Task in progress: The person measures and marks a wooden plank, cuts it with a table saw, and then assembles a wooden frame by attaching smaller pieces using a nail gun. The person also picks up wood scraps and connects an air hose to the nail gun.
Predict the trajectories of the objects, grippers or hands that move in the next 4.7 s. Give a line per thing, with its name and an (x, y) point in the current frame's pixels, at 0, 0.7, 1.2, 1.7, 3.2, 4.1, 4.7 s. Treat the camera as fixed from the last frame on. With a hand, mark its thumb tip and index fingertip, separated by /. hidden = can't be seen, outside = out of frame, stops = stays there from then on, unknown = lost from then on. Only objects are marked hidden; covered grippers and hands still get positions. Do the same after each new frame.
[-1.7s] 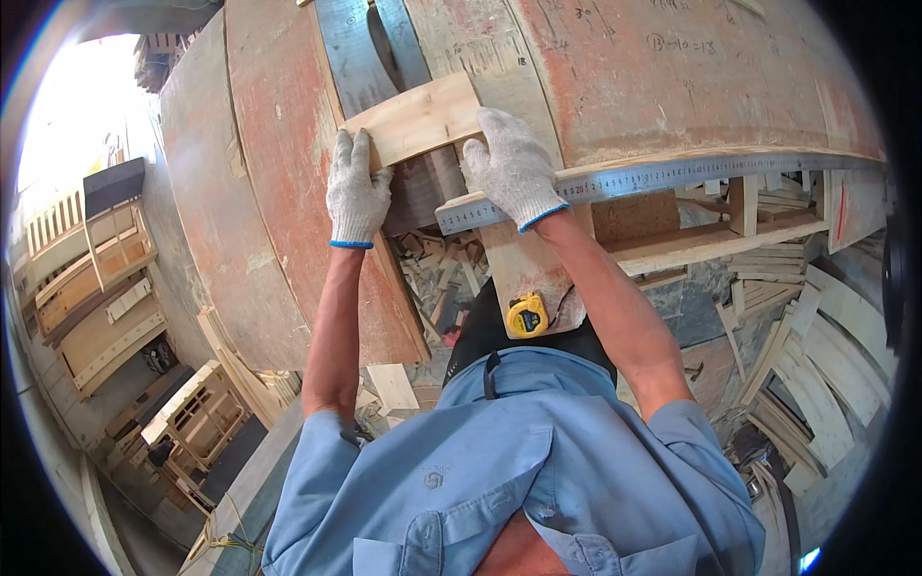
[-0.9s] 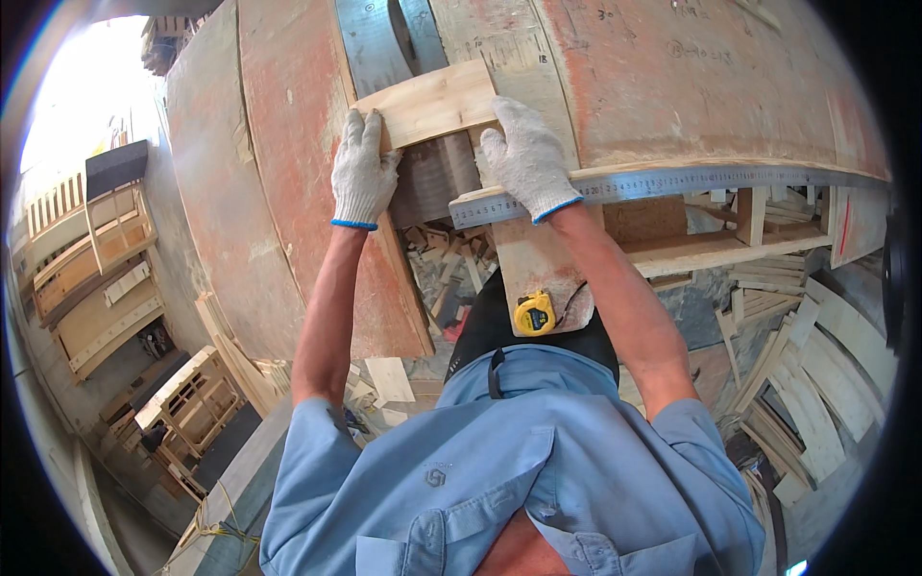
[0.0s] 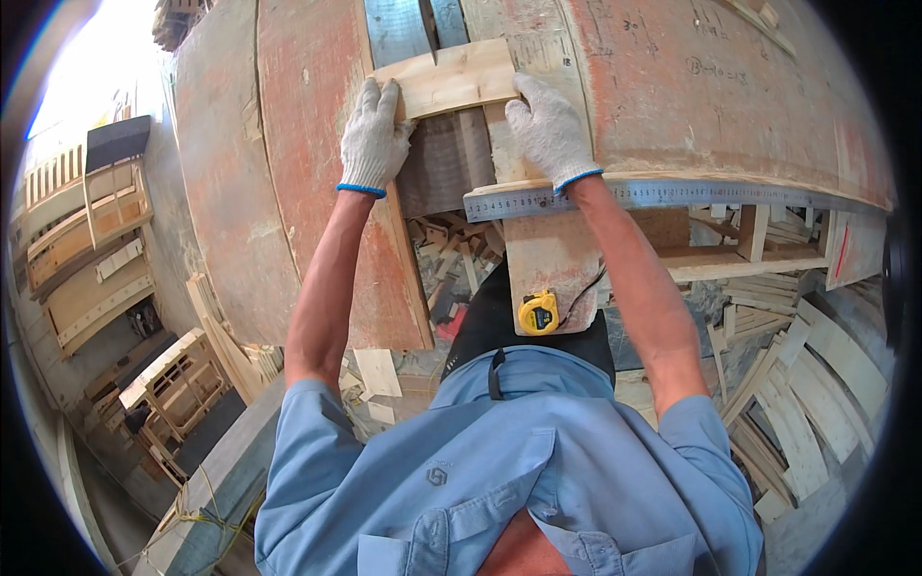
short pale wooden board: (444, 78) (436, 80) (439, 74) (434, 59) (480, 126) (480, 101) (480, 97)
left hand: (407, 116)/(392, 83) (407, 115)/(391, 77) (407, 109)/(392, 72) (404, 91)/(392, 57) (452, 161)/(432, 113) (452, 140)/(451, 115) (455, 137)/(451, 114)
right hand: (513, 102)/(516, 84) (497, 92)/(486, 37) (500, 90)/(485, 33) (500, 73)/(481, 19) (526, 147)/(542, 121) (514, 109)/(528, 108) (512, 107)/(527, 106)

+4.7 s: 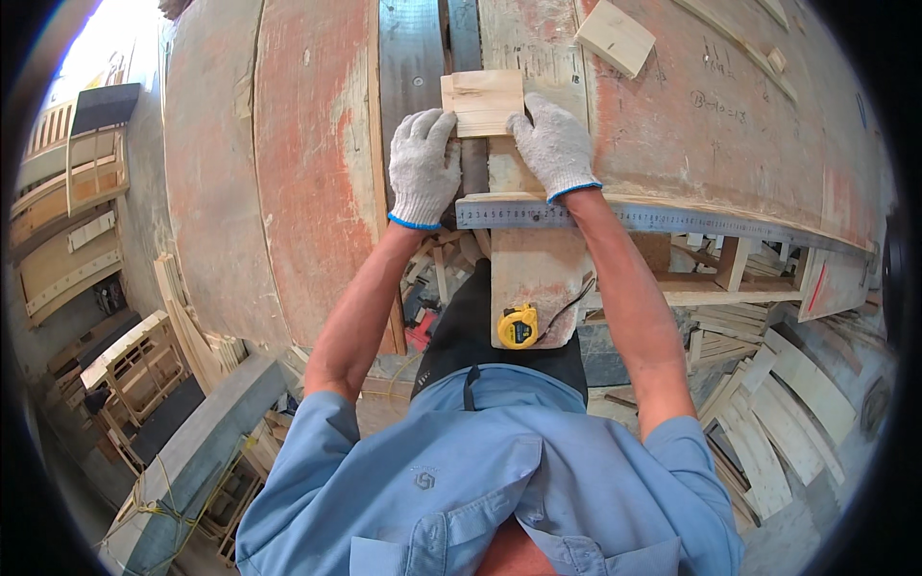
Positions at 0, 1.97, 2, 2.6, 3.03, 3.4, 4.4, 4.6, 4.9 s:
short pale wooden board: (483, 102) (453, 128) (451, 127) (452, 110) (450, 91) (450, 71) (452, 48) stops
left hand: (452, 140)/(451, 115) (443, 168)/(417, 134) (439, 170)/(416, 134) (432, 150)/(422, 114) (426, 128)/(420, 93) (426, 102)/(420, 74) (425, 79)/(422, 53) (424, 77)/(419, 50) (433, 80)/(422, 58)
right hand: (514, 117)/(527, 118) (485, 136)/(503, 134) (483, 136)/(502, 137) (482, 118)/(498, 120) (480, 97)/(495, 103) (479, 72)/(496, 81) (480, 51)/(492, 57) (482, 47)/(491, 54) (485, 58)/(494, 64)

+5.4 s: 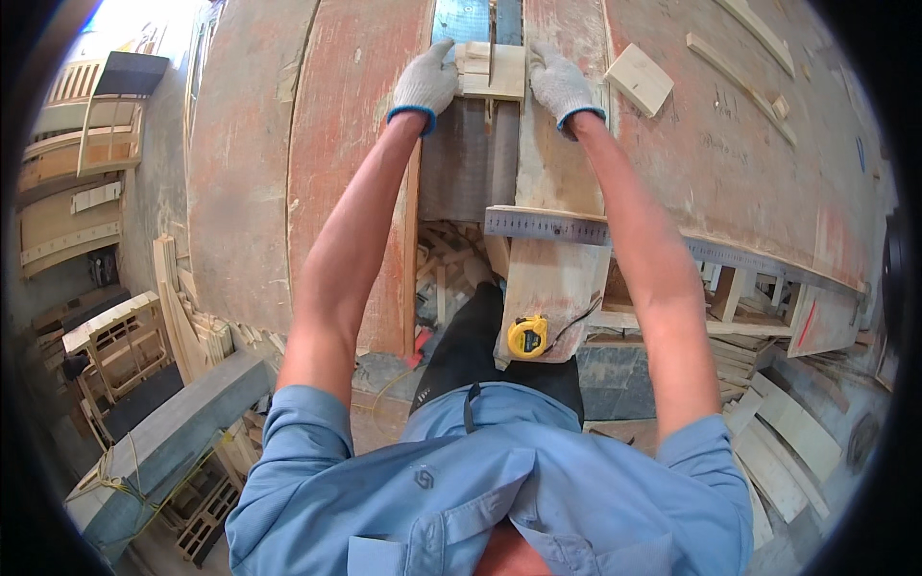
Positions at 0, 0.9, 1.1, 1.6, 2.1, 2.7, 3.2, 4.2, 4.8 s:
short pale wooden board: (490, 71) (489, 167) (498, 162) (497, 168) (500, 163) (516, 147) (508, 136) (503, 135) hidden
small wooden offcut: hidden (465, 167) (463, 171) (470, 197) (473, 190) (475, 139) (475, 121) (469, 130) hidden
left hand: (446, 62)/(443, 44) (460, 159)/(450, 142) (456, 161)/(448, 145) (442, 186)/(432, 174) (462, 198)/(460, 183) (460, 170)/(454, 134) (460, 136)/(458, 109) (456, 141)/(450, 122) unknown
right hand: (534, 63)/(531, 49) (512, 159)/(519, 151) (506, 164)/(519, 154) (510, 172)/(516, 164) (520, 155)/(522, 159) (516, 164)/(536, 143) (509, 151)/(527, 143) (505, 150)/(524, 141) outside

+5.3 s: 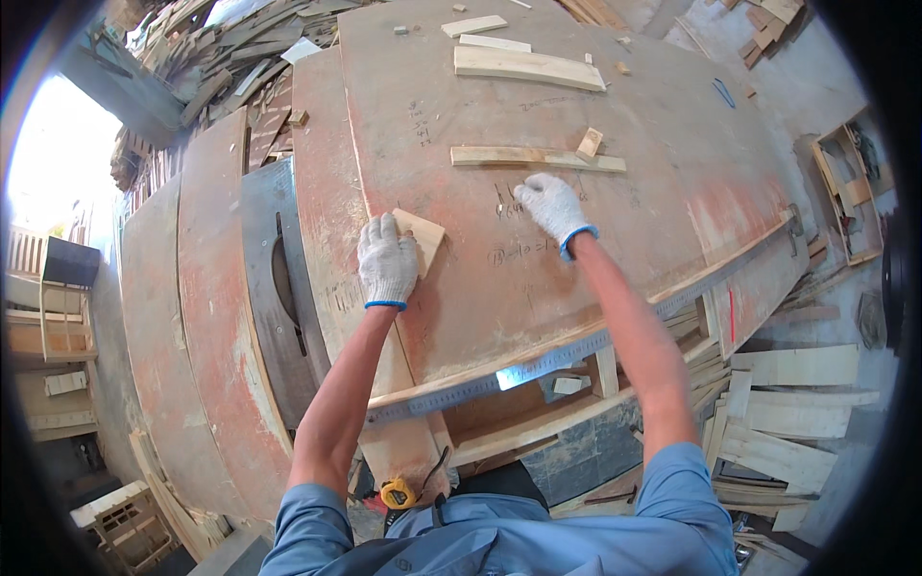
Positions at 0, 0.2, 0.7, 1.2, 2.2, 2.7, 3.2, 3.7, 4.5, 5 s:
long pale wooden plank: (530, 68) (530, 68) (522, 67) (467, 61) (381, 398) (277, 398) (276, 394) (273, 357) (275, 347) (275, 339)
left hand: (406, 237)/(389, 217) (411, 233)/(397, 211) (413, 252)/(399, 223) (412, 247)/(398, 219) (312, 430)/(304, 402) (231, 395)/(222, 366) (277, 415)/(269, 375) (268, 377)/(265, 337) (262, 367)/(263, 328) (261, 363)/(260, 322)
right hand: (513, 191)/(525, 190) (514, 146)/(530, 129) (494, 76)/(501, 48) (494, 91)/(491, 40) (517, 356)/(513, 330) (359, 391)/(370, 371) (353, 398)/(361, 380) (349, 370)/(357, 345) (350, 360)/(354, 337) (348, 353)/(352, 330)

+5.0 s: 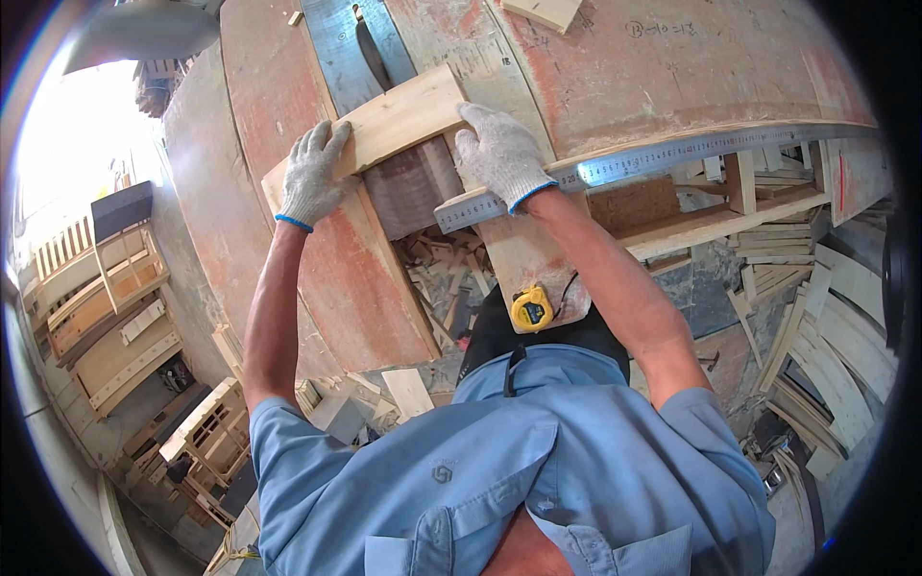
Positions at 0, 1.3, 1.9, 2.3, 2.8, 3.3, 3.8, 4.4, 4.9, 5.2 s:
square wooden block: (542, 9) (542, 9) (542, 9) (542, 9) (542, 9) (544, 15) (548, 112) (511, 360) (572, 389) (583, 400)
long pale wooden plank: (366, 135) (356, 136) (347, 123) (342, 110) (304, 153) (293, 248) stops
square wooden block: hidden hidden hidden hidden (459, 31) (532, 7) (535, 106) (517, 360) (582, 390) (600, 409)
left hand: (349, 175)/(344, 125) (351, 166)/(348, 114) (347, 141)/(343, 99) (343, 132)/(340, 87) (322, 164)/(302, 124) (478, 93)/(469, 89) (492, 133)/(476, 119) (500, 403)/(491, 387) (585, 429)/(578, 413) (610, 439)/(602, 425)
right hand: (465, 132)/(465, 109) (459, 116)/(431, 65) (454, 95)/(426, 49) (448, 85)/(421, 38) (474, 54)/(471, 1) outside (542, 111)/(544, 70) (497, 380)/(500, 371) (559, 415)/(564, 402) (575, 424)/(580, 413)

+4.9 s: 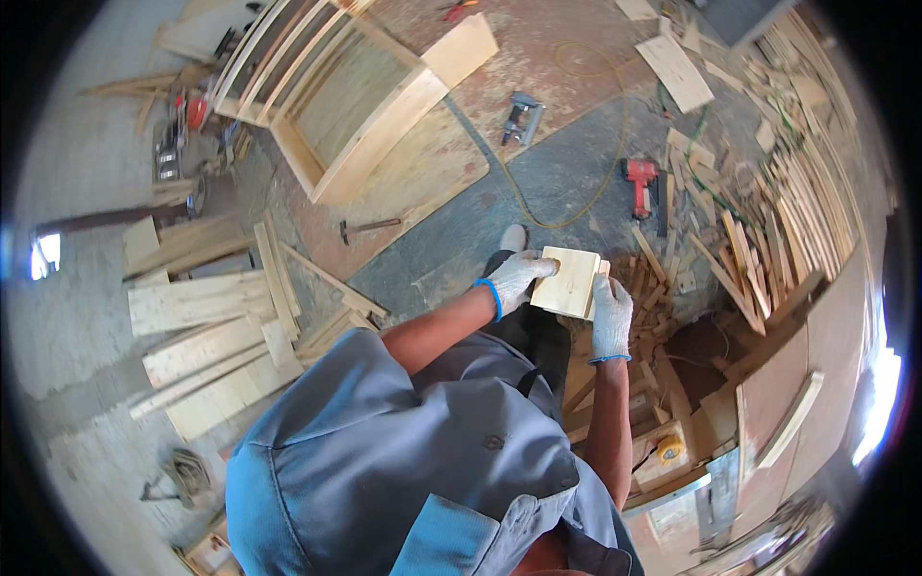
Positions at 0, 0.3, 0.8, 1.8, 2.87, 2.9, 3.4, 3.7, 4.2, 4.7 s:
square wooden block: (583, 287) (554, 255) (464, 170) (367, 77) hidden hidden hidden hidden hidden hidden
square wooden block: (566, 281) (525, 251) (394, 193) (302, 150) hidden hidden hidden hidden hidden hidden
left hand: (558, 265)/(566, 264) (497, 234)/(512, 235) (369, 189)/(376, 187) (401, 255)/(402, 258) (394, 251)/(400, 256) (398, 246)/(403, 250) (462, 235)/(465, 236) (454, 239)/(457, 239) (451, 232)/(454, 234) (477, 208)/(480, 210)
right hand: (600, 276)/(592, 277) (557, 235)/(554, 245) (456, 152)/(460, 163) (440, 140)/(443, 147) (602, 352)/(608, 361) (607, 359)/(612, 367) (596, 418)/(610, 418) (597, 419)/(616, 418) (591, 366)/(596, 376) (592, 268)/(590, 281)

